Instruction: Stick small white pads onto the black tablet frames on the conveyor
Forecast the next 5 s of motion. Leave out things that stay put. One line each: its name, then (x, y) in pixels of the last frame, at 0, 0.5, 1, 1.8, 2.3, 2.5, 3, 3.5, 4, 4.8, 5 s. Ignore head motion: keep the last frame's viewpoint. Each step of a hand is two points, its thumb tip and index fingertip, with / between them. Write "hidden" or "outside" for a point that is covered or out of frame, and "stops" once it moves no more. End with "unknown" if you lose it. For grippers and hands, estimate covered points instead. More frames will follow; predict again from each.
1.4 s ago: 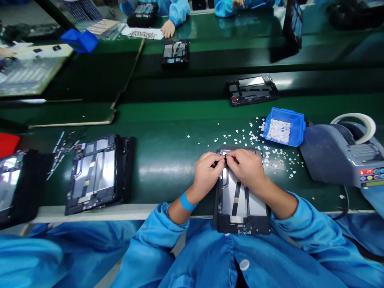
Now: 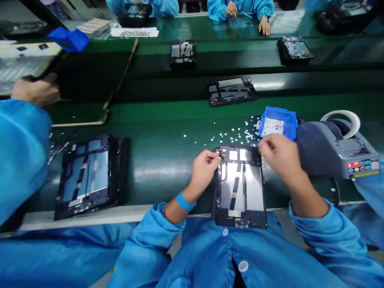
left hand: (220, 158)/(218, 158) (221, 160)/(221, 160) (221, 158)/(220, 159) (222, 160)/(220, 160) (214, 156)/(217, 154) (215, 154)/(219, 151) (218, 155)/(223, 150) (218, 156)/(222, 155) (213, 155)/(223, 151) (212, 145)/(214, 144) (246, 173)/(248, 164)
right hand: (261, 145)/(259, 148) (230, 157)/(228, 160) (262, 143)/(262, 145) (240, 155)/(241, 157) (236, 144)/(239, 153) (230, 148)/(232, 156) (231, 150)/(233, 156) (235, 155)/(226, 153) (256, 163)/(243, 158) (339, 179)/(334, 185) (283, 175)/(278, 176)

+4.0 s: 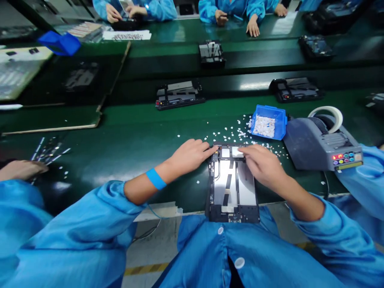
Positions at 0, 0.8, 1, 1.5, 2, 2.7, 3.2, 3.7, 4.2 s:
left hand: (206, 153)/(216, 149) (204, 143)/(206, 143) (236, 170)/(238, 161) (207, 161)/(207, 164) (207, 163)/(211, 162) (212, 151)/(212, 154) (211, 150)/(213, 153) (211, 151)/(209, 149) (213, 152)/(210, 147)
right hand: (246, 159)/(235, 155) (325, 173)/(321, 178) (272, 170)/(268, 172) (233, 154)/(225, 152) (224, 154)/(215, 151) (224, 154)/(217, 151) stops

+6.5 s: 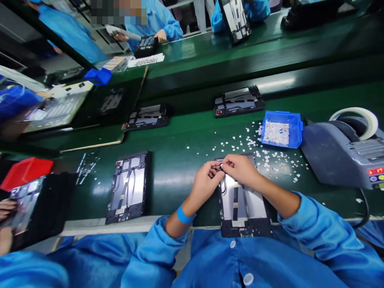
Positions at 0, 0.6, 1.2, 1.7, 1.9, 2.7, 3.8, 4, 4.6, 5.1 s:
left hand: (220, 170)/(221, 164) (218, 171)/(220, 171) (220, 170)/(219, 170) (220, 172)/(220, 172) (220, 173)/(222, 173) (213, 173)/(216, 171) (216, 169)/(220, 164) (215, 169)/(220, 164) (213, 171)/(222, 164) (211, 171)/(222, 163)
right hand: (224, 166)/(224, 168) (223, 169)/(221, 169) (259, 144)/(258, 148) (225, 169)/(224, 173) (228, 169)/(226, 173) (223, 163)/(227, 170) (227, 161)/(228, 166) (227, 160)/(228, 166) (233, 169)/(223, 167) (243, 174)/(234, 171)

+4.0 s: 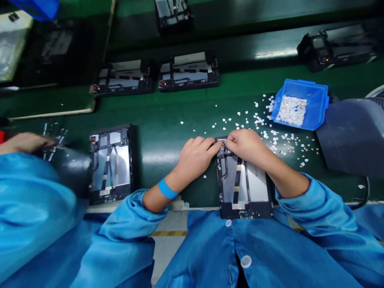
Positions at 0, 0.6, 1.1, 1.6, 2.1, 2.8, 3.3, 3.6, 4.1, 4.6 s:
left hand: (214, 150)/(220, 144) (211, 152)/(222, 144) (210, 152)/(222, 143) (216, 149)/(224, 140) (243, 176)/(246, 163) (218, 152)/(218, 156) (218, 152)/(221, 154) (222, 143)/(223, 148) (220, 141)/(223, 144) (221, 141)/(222, 143)
right hand: (229, 141)/(229, 146) (235, 151)/(224, 148) (249, 157)/(238, 154) outside (297, 176)/(289, 178) (238, 143)/(229, 140) stops

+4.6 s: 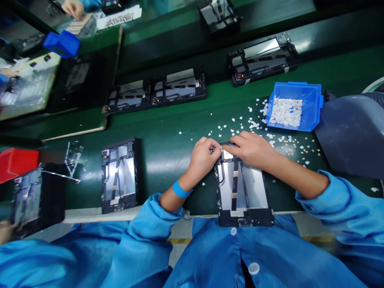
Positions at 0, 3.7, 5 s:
black tablet frame with silver panels: (128, 96) (58, 80) (210, 197)
black tablet frame with silver panels: (179, 86) (183, 94) (225, 228)
left hand: (218, 148)/(219, 150) (53, 77)/(59, 83) (189, 191)/(185, 170)
right hand: (233, 149)/(225, 148) (191, 82)/(209, 74) (229, 192)/(229, 163)

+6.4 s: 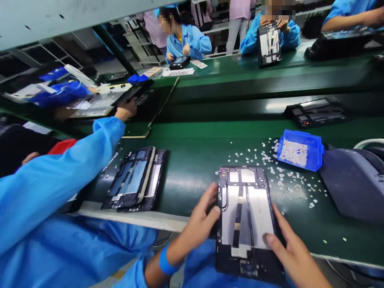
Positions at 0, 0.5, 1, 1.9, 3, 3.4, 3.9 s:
left hand: (217, 202)/(216, 181) (221, 173)/(226, 174) (223, 180)/(225, 177) (223, 180)/(224, 183) (222, 182)/(220, 182) (211, 176)/(217, 173) (216, 179)/(224, 172)
right hand: (269, 229)/(273, 202) (245, 175)/(236, 171) (230, 176)/(229, 178) (287, 159)/(287, 163) (275, 161)/(275, 166) (242, 168)/(242, 175) (231, 168)/(235, 176)

